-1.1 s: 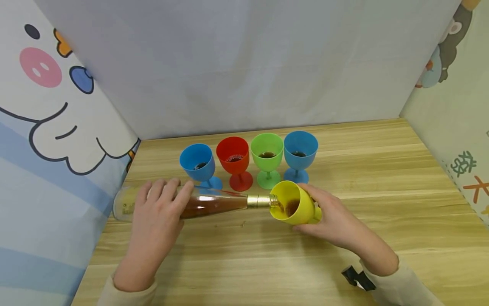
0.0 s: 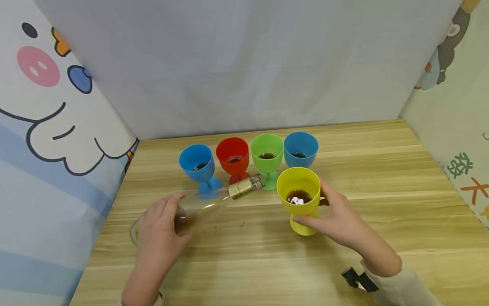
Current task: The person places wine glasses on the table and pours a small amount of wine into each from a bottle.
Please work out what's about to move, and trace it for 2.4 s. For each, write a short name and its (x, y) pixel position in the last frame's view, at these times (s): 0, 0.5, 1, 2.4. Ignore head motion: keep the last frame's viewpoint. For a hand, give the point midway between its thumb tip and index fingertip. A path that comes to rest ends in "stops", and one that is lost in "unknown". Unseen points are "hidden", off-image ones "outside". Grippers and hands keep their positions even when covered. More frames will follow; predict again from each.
clear glass wine bottle: (193, 209) (159, 192) (150, 190) (141, 192)
yellow plastic goblet: (300, 199) (326, 183) (342, 166) (337, 158)
left hand: (188, 209) (167, 201) (163, 194) (157, 191)
right hand: (291, 196) (313, 182) (329, 163) (332, 166)

